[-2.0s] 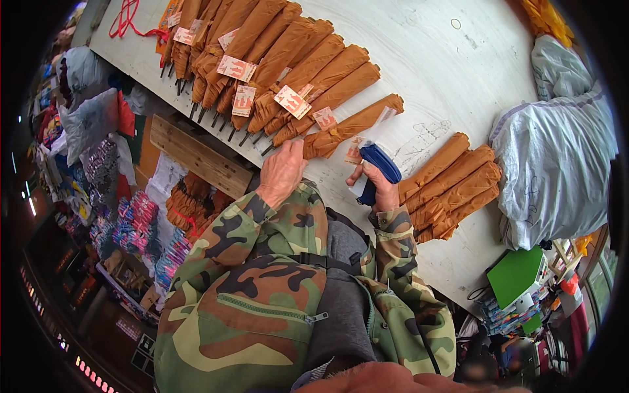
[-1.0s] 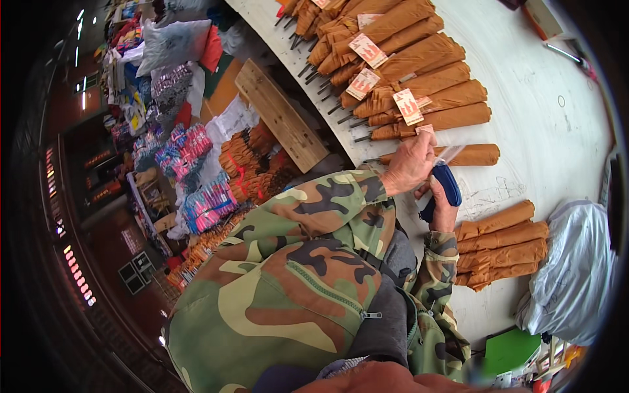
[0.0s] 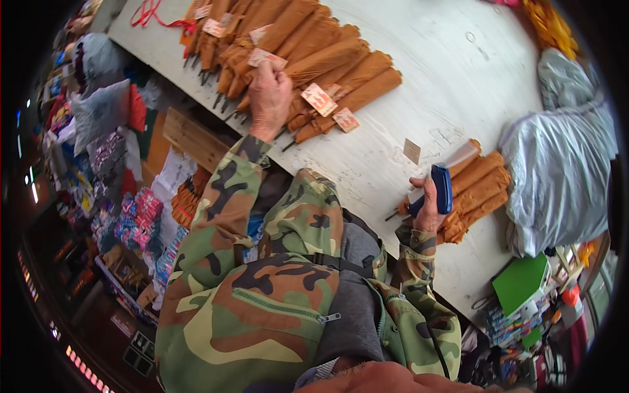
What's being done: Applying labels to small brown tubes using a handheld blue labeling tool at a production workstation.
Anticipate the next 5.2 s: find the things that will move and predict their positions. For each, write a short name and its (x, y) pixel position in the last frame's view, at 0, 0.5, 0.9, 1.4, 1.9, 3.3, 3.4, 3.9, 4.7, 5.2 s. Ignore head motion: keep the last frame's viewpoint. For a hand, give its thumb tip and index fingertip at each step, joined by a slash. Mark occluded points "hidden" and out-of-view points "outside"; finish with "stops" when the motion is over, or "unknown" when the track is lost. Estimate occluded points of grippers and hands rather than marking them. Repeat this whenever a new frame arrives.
blue tagging gun: (439, 191) (428, 183) (385, 157) (358, 144) (354, 132) (347, 128) (352, 129) (346, 121) (347, 119) (362, 116)
brown folded umbrella: (316, 65) (334, 72) (322, 86) (322, 86) (326, 86) (340, 83) (336, 85) (333, 81) stops
left hand: (282, 73)/(278, 69) (296, 83)/(291, 80) (345, 149)/(344, 121) (320, 127)/(319, 123) (307, 112)/(302, 97) (299, 101)/(295, 83) (302, 107)/(297, 87) (313, 97)/(307, 76) (313, 97)/(309, 85) (325, 88)/(316, 83)
right hand: (428, 179)/(425, 175) (421, 174)/(410, 157) (380, 153)/(359, 143) (350, 140)/(338, 140) (342, 127)/(332, 126) (333, 121)/(327, 121) (338, 121)/(331, 120) (333, 115)/(327, 118) (333, 115)/(327, 120) (352, 112)/(349, 122)

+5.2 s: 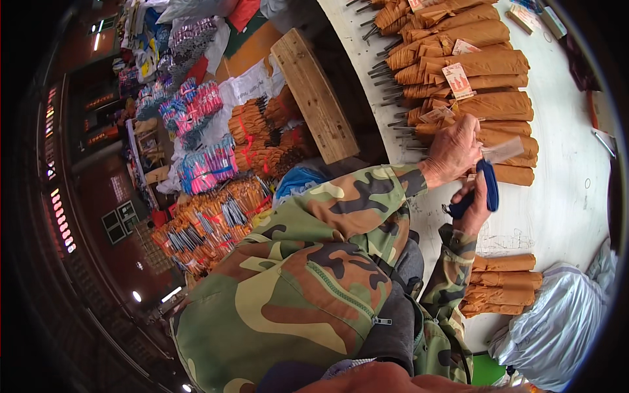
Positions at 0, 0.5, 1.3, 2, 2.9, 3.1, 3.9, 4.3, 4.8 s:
blue tagging gun: (486, 186) (489, 283) (488, 283) (501, 240) (475, 244) (474, 241) (484, 233) (484, 223) (483, 220)
brown folded umbrella: (482, 133) (492, 139) (484, 140) stops
brown folded umbrella: (501, 263) (501, 263) (515, 232) (504, 186) stops
brown folded umbrella: hidden (510, 286) (517, 244) (518, 206) stops
brown folded umbrella: hidden hidden (510, 257) (502, 220) (509, 226) stops
bunch of brown folded umbrellas: (501, 293) (501, 293) (494, 271) stops
stack of printed paper tags: hidden hidden hidden (432, 193) (456, 196) (455, 196) hidden hidden hidden
left hand: (477, 139)/(476, 130) (462, 128)/(463, 119) (476, 250)/(497, 220) (440, 204)/(450, 188) (464, 207)/(463, 198) (465, 210)/(464, 203) (476, 192)/(488, 176) (478, 183)/(489, 167) (479, 186)/(482, 178)
right hand: (483, 177)/(473, 179) (490, 275)/(490, 257) (490, 269)/(486, 279) (502, 228)/(497, 211) (468, 239)/(456, 230) (467, 239)/(460, 227) (479, 228)/(473, 217) (478, 219)/(472, 207) (478, 211)/(471, 208)

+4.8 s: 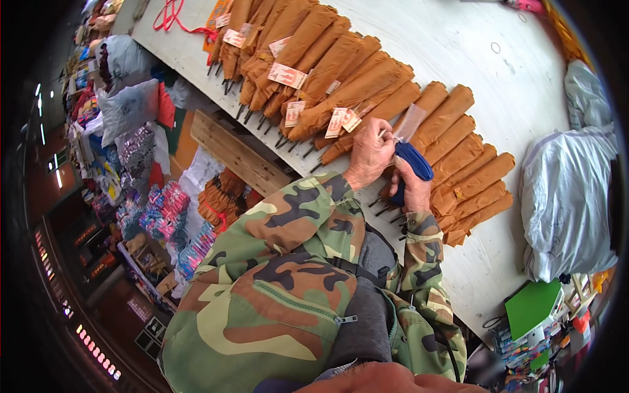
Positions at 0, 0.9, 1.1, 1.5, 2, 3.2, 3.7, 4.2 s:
blue tagging gun: (413, 163) (402, 174) (401, 176) (411, 205) (419, 209) (429, 187) (429, 171) (425, 165)
brown folded umbrella: (415, 116) (292, 32) (285, 33) (281, 49) (281, 49) (281, 49) (281, 49) hidden
brown folded umbrella: (439, 120) (439, 120) (439, 120) (439, 120) (439, 120) (412, 123) (418, 119) (421, 119)
stack of printed paper tags: hidden hidden hidden (359, 157) (382, 180) (370, 156) hidden hidden
left hand: (389, 139)/(386, 130) (273, 67)/(273, 58) (267, 73)/(266, 62) (364, 163)/(374, 154) (396, 189)/(394, 182) (381, 157)/(376, 142) (395, 139)/(394, 118) (400, 141)/(396, 128)
right hand: (399, 160)/(395, 162) (387, 169)/(383, 165) (388, 172)/(383, 165) (401, 203)/(398, 175) (408, 210)/(396, 201) (421, 184)/(411, 181) (419, 170)/(409, 164) (414, 164)/(407, 163)

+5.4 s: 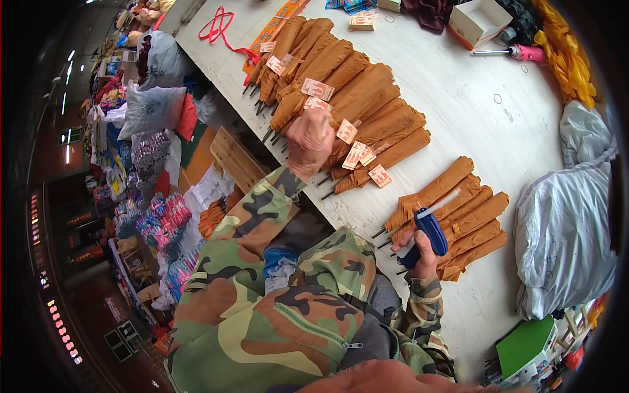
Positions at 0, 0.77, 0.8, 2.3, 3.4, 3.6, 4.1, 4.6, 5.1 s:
blue tagging gun: (429, 233) (431, 240) (431, 241) (435, 231) (421, 209) (417, 208) (420, 211) (436, 236) (441, 237)
brown folded umbrella: (432, 193) (432, 193) (432, 193) (417, 170) (419, 169) (417, 168) (420, 169) (361, 104) (343, 99)
stack of printed paper tags: hidden (376, 205) (380, 207) (373, 200) (388, 180) (386, 179) (360, 156) (325, 128) (313, 132)
left hand: (329, 124)/(328, 113) (381, 211)/(388, 204) (385, 213)/(390, 207) (377, 203)/(373, 187) (397, 185)/(394, 172) (396, 185)/(393, 175) (399, 183)/(395, 175) (327, 122)/(324, 119) (331, 137)/(330, 129)
right hand: (420, 232)/(414, 214) (423, 239)/(414, 224) (423, 240)/(413, 227) (430, 225)/(418, 223) (412, 205)/(405, 204) (409, 205)/(402, 204) (413, 207)/(407, 210) (426, 227)/(420, 227) (431, 231)/(422, 232)

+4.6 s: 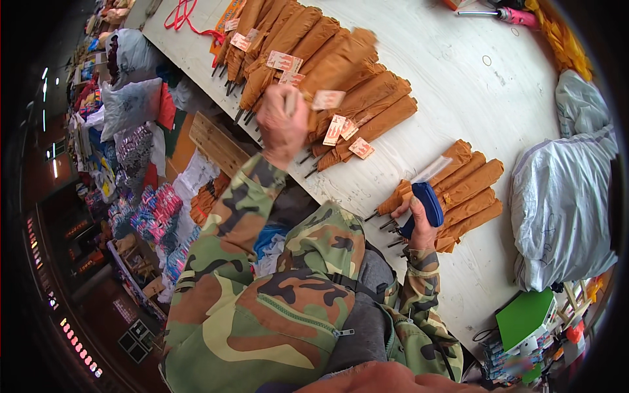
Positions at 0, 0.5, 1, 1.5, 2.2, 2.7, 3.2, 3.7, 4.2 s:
blue tagging gun: (426, 205) (431, 206) (423, 217) (418, 213) (450, 214) (426, 204) (419, 198) (414, 204) (405, 202)
brown folded umbrella: (329, 72) (309, 68) (303, 70) stops
brown folded umbrella: (429, 176) (429, 176) (429, 176) (429, 176) (430, 169) (402, 146) (394, 152) (399, 156) (402, 154)
stack of printed paper tags: (291, 102) (279, 109) (378, 181) (383, 187) (389, 197) (354, 179) (348, 189) (374, 177) (373, 176)
left hand: (293, 96)/(288, 93) (299, 111)/(298, 102) (387, 190)/(388, 185) (394, 198)/(391, 197) (389, 212)/(388, 184) (361, 182)/(351, 165) (339, 182)/(345, 169) (375, 175)/(375, 156) (377, 173)/(380, 159)
right hand: (413, 197)/(408, 195) (419, 201)/(410, 202) (415, 214)/(403, 209) (410, 210)/(398, 200) (449, 207)/(428, 212) (422, 195)/(408, 199) (413, 191)/(402, 192) (406, 201)/(396, 198) (395, 200)/(385, 193)

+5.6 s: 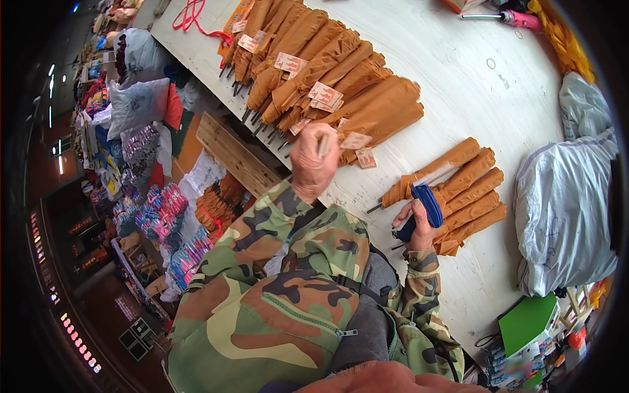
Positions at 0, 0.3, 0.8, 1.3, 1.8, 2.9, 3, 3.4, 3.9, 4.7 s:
blue tagging gun: (425, 206) (418, 206) (420, 202) (412, 204) (425, 205) (429, 179) (429, 178) (419, 171) (424, 188) (413, 207)
brown folded umbrella: (369, 116) (296, 52) (303, 62) (303, 62) (303, 62) hidden hidden hidden hidden hidden
brown folded umbrella: (432, 172) (432, 172) (432, 172) (432, 172) (432, 172) (414, 155) (407, 157) (406, 161) (378, 166) (390, 156)
stack of printed paper tags: (323, 145) (273, 79) (314, 122) (371, 172) (385, 182) (383, 183) (377, 180) (370, 183) (347, 184) (372, 176)
left hand: (334, 137)/(325, 130) (278, 78)/(271, 71) (322, 127)/(329, 114) (380, 181)/(383, 174) (392, 189)/(392, 180) (375, 187)/(374, 179) (372, 185)/(369, 179) (365, 188)/(362, 183) (344, 186)/(340, 182) (369, 180)/(370, 156)
right hand: (417, 201)/(409, 199) (408, 201)/(400, 199) (411, 197)/(401, 199) (402, 202)/(389, 196) (418, 199)/(405, 192) (423, 173)/(413, 178) (423, 171)/(412, 171) (414, 164)/(403, 167) (420, 179)/(409, 185) (406, 204)/(395, 199)

